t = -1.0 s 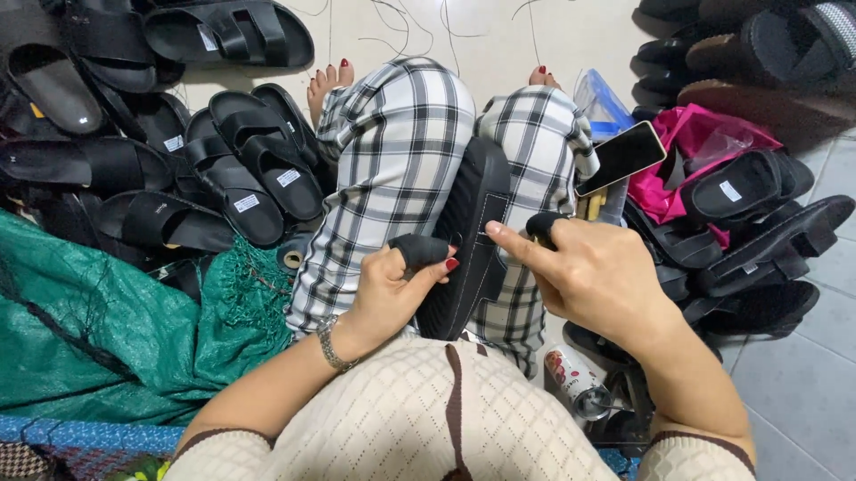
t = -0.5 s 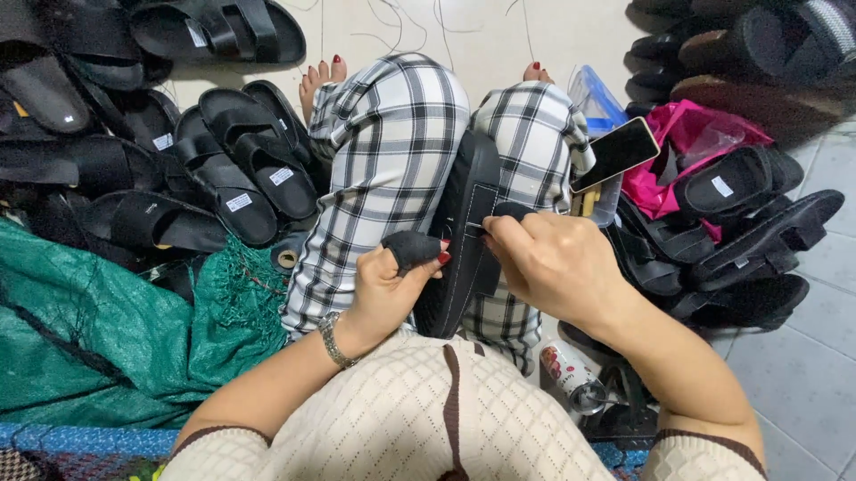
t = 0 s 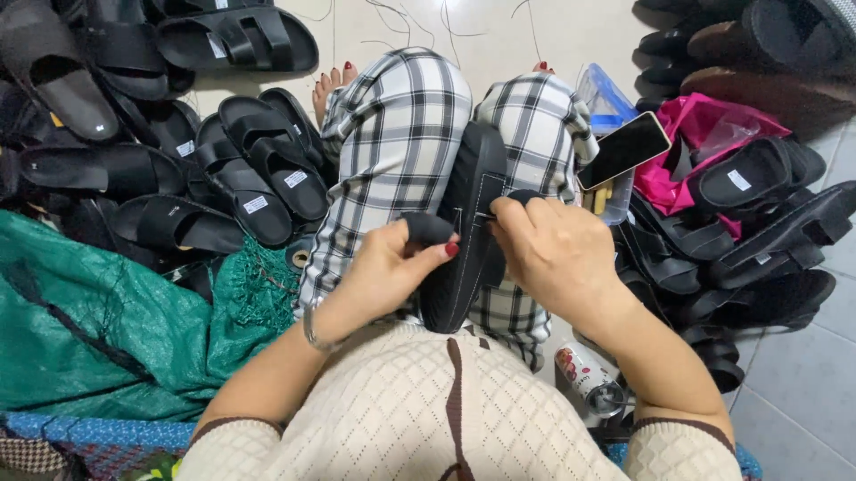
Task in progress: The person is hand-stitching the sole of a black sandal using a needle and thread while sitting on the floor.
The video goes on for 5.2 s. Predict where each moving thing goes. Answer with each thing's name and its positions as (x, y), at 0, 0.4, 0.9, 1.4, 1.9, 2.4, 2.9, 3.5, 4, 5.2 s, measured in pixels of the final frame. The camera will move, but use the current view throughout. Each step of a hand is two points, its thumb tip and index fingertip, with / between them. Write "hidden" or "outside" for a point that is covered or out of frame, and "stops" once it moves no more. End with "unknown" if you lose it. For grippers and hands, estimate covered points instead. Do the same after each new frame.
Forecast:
stitching awl with wooden handle: (492, 218) (567, 270) (600, 256) (720, 245) (578, 251) (558, 210) (538, 232) (536, 228) (495, 218) (606, 242)
white stitching thread: (457, 220) (452, 224) (491, 233) (460, 211) (469, 236) (459, 245) (455, 225) (451, 225) (457, 216) (464, 213)
left hand: (455, 253)/(450, 234) (460, 257)/(427, 220) (487, 269)/(465, 195) (353, 179)/(316, 190) (448, 304)/(464, 287) (437, 291)/(403, 312) (448, 261)/(445, 145) (471, 267)/(479, 161) (445, 225)/(423, 199) (477, 263)/(455, 186)
right hand: (500, 220)/(503, 206) (547, 287)/(541, 244) (561, 282)/(554, 283) (695, 186)/(691, 192) (536, 252)/(527, 260) (516, 197)/(514, 202) (533, 240)/(501, 210) (539, 243)/(498, 206) (503, 219)/(506, 197) (580, 266)/(569, 264)

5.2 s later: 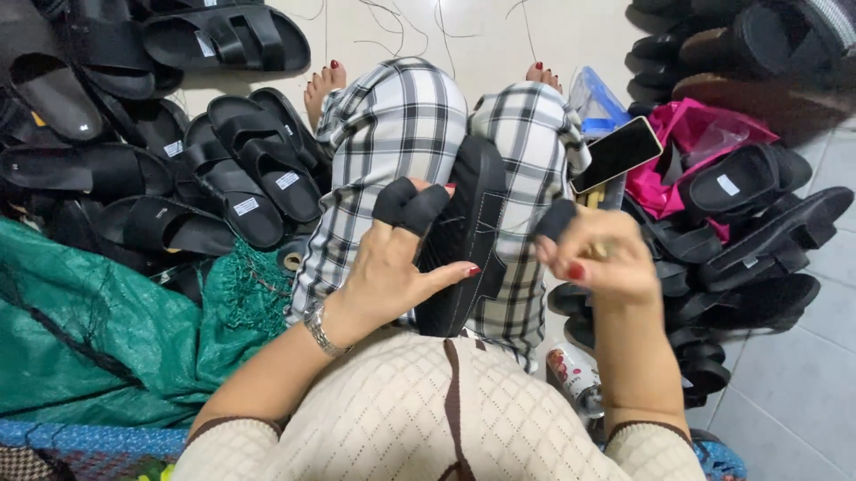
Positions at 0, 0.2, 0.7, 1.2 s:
stitching awl with wooden handle: (598, 249) (545, 264) (595, 226) (583, 200)
white stitching thread: (455, 219) (455, 219) (453, 209) (478, 226)
left hand: (469, 269)/(445, 192) (457, 250)/(444, 203) (346, 169)/(320, 155) (465, 238)/(445, 194)
right hand: (572, 273)/(561, 271) (549, 264)/(524, 227) (583, 226)/(574, 188) (555, 198)/(540, 212)

